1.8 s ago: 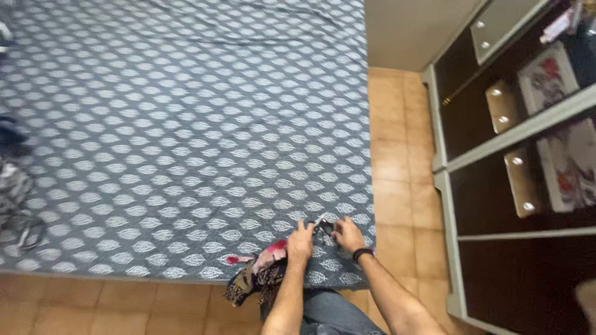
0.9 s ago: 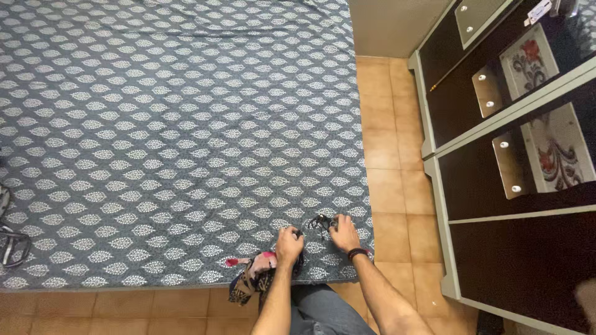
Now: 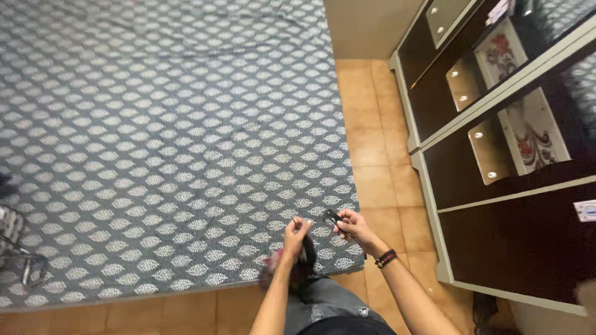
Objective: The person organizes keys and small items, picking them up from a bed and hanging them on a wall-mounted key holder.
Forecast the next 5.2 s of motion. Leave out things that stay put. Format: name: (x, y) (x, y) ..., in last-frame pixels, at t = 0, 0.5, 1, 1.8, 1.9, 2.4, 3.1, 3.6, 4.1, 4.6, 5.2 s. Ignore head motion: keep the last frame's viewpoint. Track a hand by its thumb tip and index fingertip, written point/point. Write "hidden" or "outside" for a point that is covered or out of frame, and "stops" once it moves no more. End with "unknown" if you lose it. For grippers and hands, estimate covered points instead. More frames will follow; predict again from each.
dark floral patterned cloth: (291, 266) (341, 265) outside outside outside outside outside outside outside outside outside
bunch of black cords and small items: (333, 220) (399, 258) outside outside outside outside outside hidden hidden hidden hidden
small black-handled scissors: (303, 226) (338, 242) (476, 297) outside outside outside hidden hidden hidden hidden hidden
left hand: (311, 221)/(307, 223) (376, 242)/(375, 238) (510, 315)/(509, 310) outside outside outside outside outside outside outside outside
right hand: (338, 222)/(339, 219) (407, 252)/(399, 247) outside outside outside outside outside unknown

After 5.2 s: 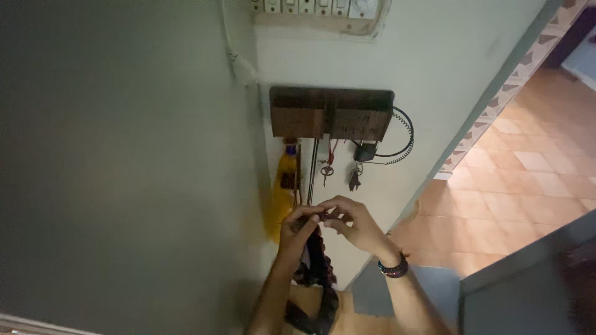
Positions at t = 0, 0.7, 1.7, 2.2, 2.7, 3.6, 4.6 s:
dark floral patterned cloth: (315, 261) (323, 249) (322, 224) (320, 225) (317, 219) (299, 201) (298, 204)
small metal key on a ring: (324, 217) (340, 206) (335, 187) (335, 185) (333, 178) hidden hidden
left hand: (317, 216)/(320, 212) (327, 204)/(326, 202) (328, 183)/(328, 177) (328, 182)/(330, 178) (329, 178)/(328, 173) (292, 143)/(287, 146) (289, 146)/(283, 147)
right hand: (325, 221)/(319, 205) (341, 201)/(335, 199) (344, 182)/(343, 173) (339, 185)/(340, 175) (333, 182)/(334, 179) (301, 144)/(303, 145) (300, 154)/(301, 145)

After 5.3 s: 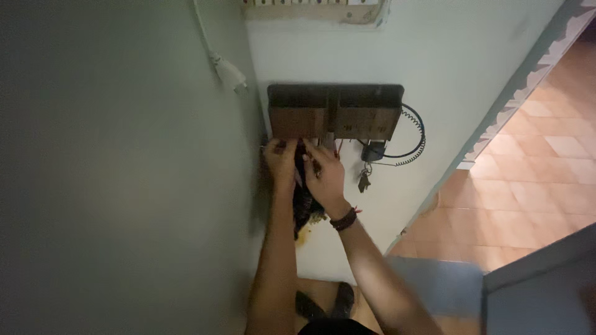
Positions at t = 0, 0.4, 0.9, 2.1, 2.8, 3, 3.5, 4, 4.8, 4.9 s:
dark floral patterned cloth: (304, 205) (305, 194) (306, 194) (311, 213) (320, 212) (326, 216) (337, 205) (354, 206) (338, 226) (339, 229)
small metal key on a ring: hidden hidden hidden (319, 166) (338, 174) (353, 174) (358, 160) (363, 147) stops
left hand: (294, 138)/(293, 143) (296, 135)/(294, 138) (294, 132)/(292, 133) (309, 160)/(305, 152) (331, 163)/(330, 157) (344, 159)/(339, 156) (346, 153)/(344, 152) (352, 139)/(349, 142) (319, 170)/(325, 165) (319, 173)/(324, 165)
right hand: (308, 157)/(306, 140) (312, 156)/(308, 135) (312, 159)/(306, 135) (320, 161)/(319, 157) (341, 162)/(340, 159) (352, 156)/(351, 154) (362, 153)/(362, 146) (365, 146)/(366, 141) (347, 190)/(348, 171) (335, 200)/(331, 179)

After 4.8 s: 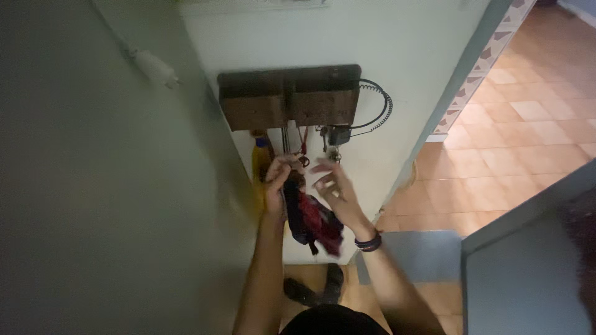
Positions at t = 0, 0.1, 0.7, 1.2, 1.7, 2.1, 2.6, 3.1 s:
dark floral patterned cloth: (311, 220) (313, 222) (296, 226) (299, 198) (297, 207) (298, 206) (289, 232) (299, 227)
small black-handled scissors: hidden hidden (305, 164) (298, 141) (301, 143) (305, 147) (314, 172) (336, 64)
left hand: (288, 165)/(295, 159) (289, 168)/(294, 159) (288, 168)/(291, 171) (283, 150)/(282, 151) (287, 152)/(289, 150) (289, 146)/(290, 146) (303, 185)/(305, 180) (304, 173)/(306, 167)
right hand: (318, 183)/(318, 163) (307, 194)/(302, 173) (317, 160)/(315, 156) (311, 140)/(313, 135) (314, 149)/(316, 137) (312, 146)/(319, 139) (321, 172)/(316, 160) (351, 58)/(341, 38)

